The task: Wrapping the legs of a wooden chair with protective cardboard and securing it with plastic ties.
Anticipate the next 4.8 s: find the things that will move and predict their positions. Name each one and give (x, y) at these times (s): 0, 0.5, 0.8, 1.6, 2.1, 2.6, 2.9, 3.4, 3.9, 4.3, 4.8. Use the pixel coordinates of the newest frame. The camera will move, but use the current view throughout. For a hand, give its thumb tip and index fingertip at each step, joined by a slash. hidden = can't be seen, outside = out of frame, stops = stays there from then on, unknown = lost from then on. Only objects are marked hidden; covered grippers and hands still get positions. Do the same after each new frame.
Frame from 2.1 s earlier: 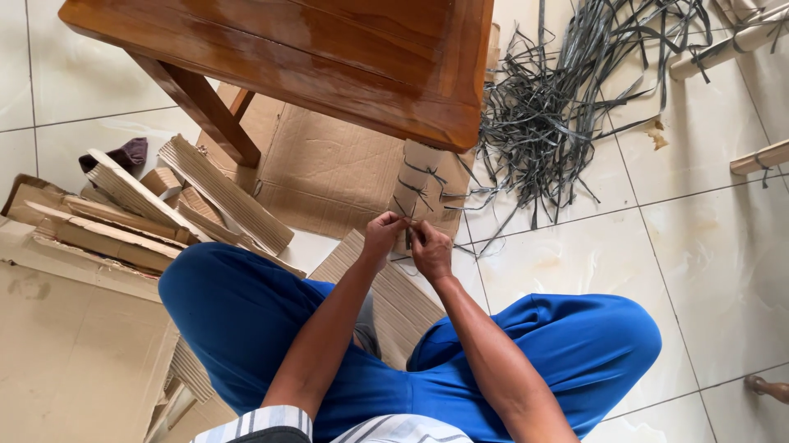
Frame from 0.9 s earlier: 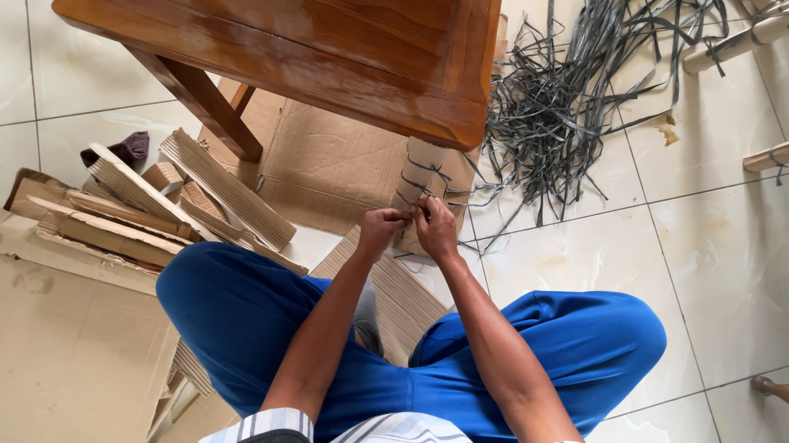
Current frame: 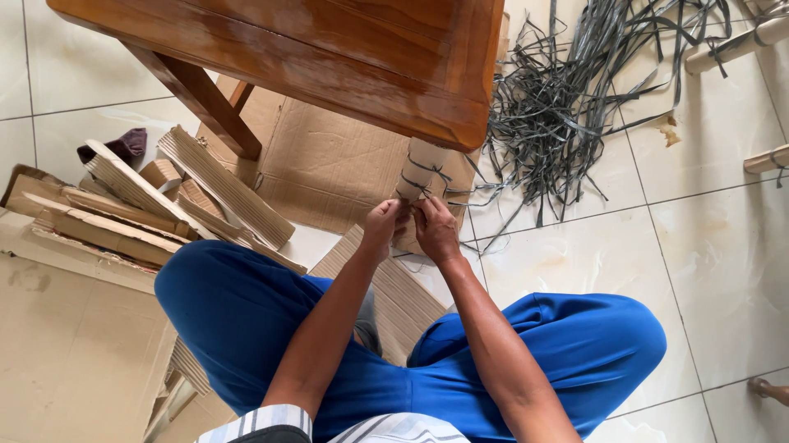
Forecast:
dark grey plastic tie: (409, 206) (406, 205) (404, 207) (411, 195) (417, 191) (418, 197) stops
left hand: (398, 200)/(404, 205) (408, 208)/(405, 205) (403, 215)/(403, 198) (392, 200)/(388, 203) (398, 215)/(403, 208) (400, 217)/(413, 209) (405, 217)/(410, 216) (399, 198)/(406, 202) (408, 202)/(404, 202) stops
right hand: (414, 207)/(413, 206) (413, 209)/(410, 205) (409, 213)/(407, 207) (425, 198)/(429, 198) (425, 196)/(429, 197) (423, 205)/(423, 202) (417, 208)/(415, 200) stops

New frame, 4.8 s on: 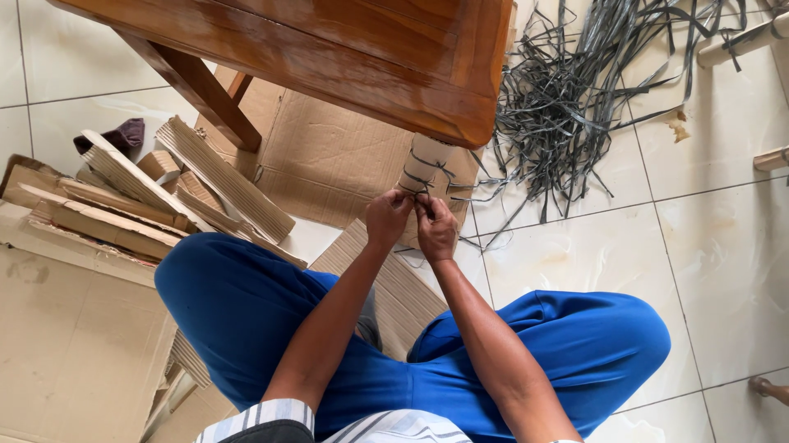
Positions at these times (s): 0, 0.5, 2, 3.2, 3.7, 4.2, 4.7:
dark grey plastic tie: hidden hidden hidden hidden hidden (494, 162) (490, 177)
left hand: (411, 199)/(408, 198) (411, 199)/(410, 195) (402, 195)/(401, 191) (408, 222)/(407, 222) (438, 264)/(438, 239) (437, 268)/(435, 244) (428, 255)/(425, 243)
right hand: (418, 204)/(418, 200) (416, 203)/(416, 199) (426, 204)/(430, 206) (451, 203)/(449, 202) (494, 157)/(497, 149) (509, 158)/(503, 149) (494, 182)/(492, 176)

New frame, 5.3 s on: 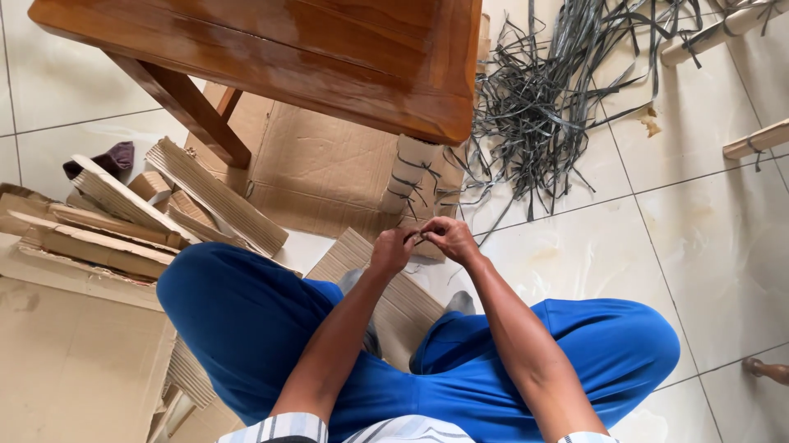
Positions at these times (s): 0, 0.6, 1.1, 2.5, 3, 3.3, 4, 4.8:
dark grey plastic tie: (418, 234) (404, 230) (419, 215) (400, 211) (395, 240) (392, 241) (393, 232) (385, 218)
left hand: (415, 240)/(418, 233) (410, 234)/(410, 233) (384, 223)/(384, 218) (374, 210)/(374, 208) (391, 226)/(390, 225) (394, 230)/(393, 229) (396, 239)/(396, 232) (379, 211)/(378, 213)
right hand: (424, 238)/(421, 231) (421, 234)/(414, 221) (454, 208)/(459, 211) (421, 210)/(421, 209) (401, 242)/(399, 240) (393, 251)/(393, 247) (393, 224)/(393, 219) (391, 224)/(390, 221)

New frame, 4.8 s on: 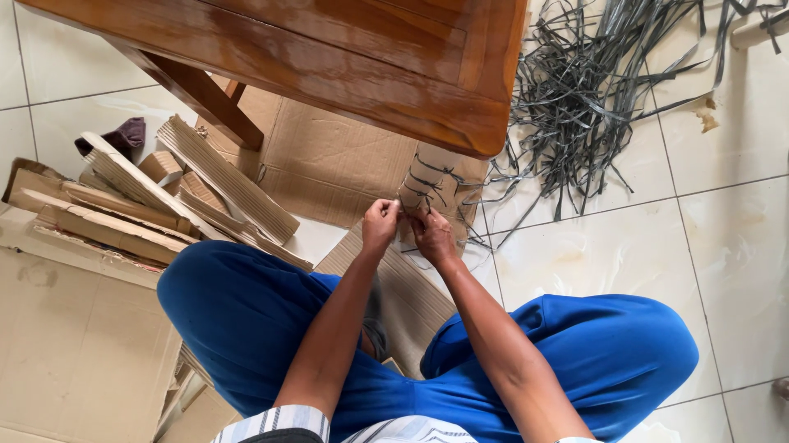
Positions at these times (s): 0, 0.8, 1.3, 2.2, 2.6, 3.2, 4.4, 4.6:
dark grey plastic tie: (404, 212) (407, 217) (416, 207) (427, 204) (429, 203) (419, 208) stops
left hand: (398, 204)/(398, 205) (403, 228)/(408, 215) (399, 218)/(397, 216) (396, 230)/(399, 221) (400, 222)/(401, 216) (405, 221)/(408, 218) (413, 206)/(413, 204) (411, 206)/(411, 205)
right hand: (411, 219)/(410, 216) (410, 223)/(408, 218) (432, 210)/(437, 210) (442, 203)/(444, 203) (439, 203)/(441, 203) (418, 213)/(415, 207) stops

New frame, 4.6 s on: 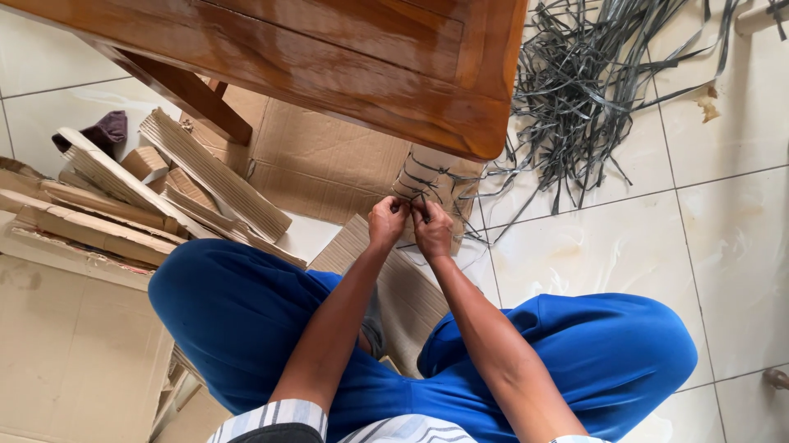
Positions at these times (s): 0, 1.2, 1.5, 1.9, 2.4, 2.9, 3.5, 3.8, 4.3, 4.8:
dark grey plastic tie: (412, 203) (412, 201) (414, 199) (419, 198) (427, 195) (433, 200) stops
left hand: (407, 206)/(407, 204) (394, 206)/(397, 203) (395, 206)/(399, 204) (396, 211)/(399, 206) (411, 228)/(408, 212) (367, 152)/(367, 148) (415, 210)/(419, 199) (432, 237)/(428, 212) (449, 260)/(443, 248) (452, 255)/(445, 245)
right hand: (414, 208)/(413, 206) (419, 209)/(422, 209) (430, 200)/(434, 203) (434, 199)/(436, 199) (455, 186)/(453, 180) (534, 128)/(528, 119) (476, 161)/(474, 158) (468, 173)/(472, 169) (481, 107)/(487, 87) (494, 136)/(494, 120)

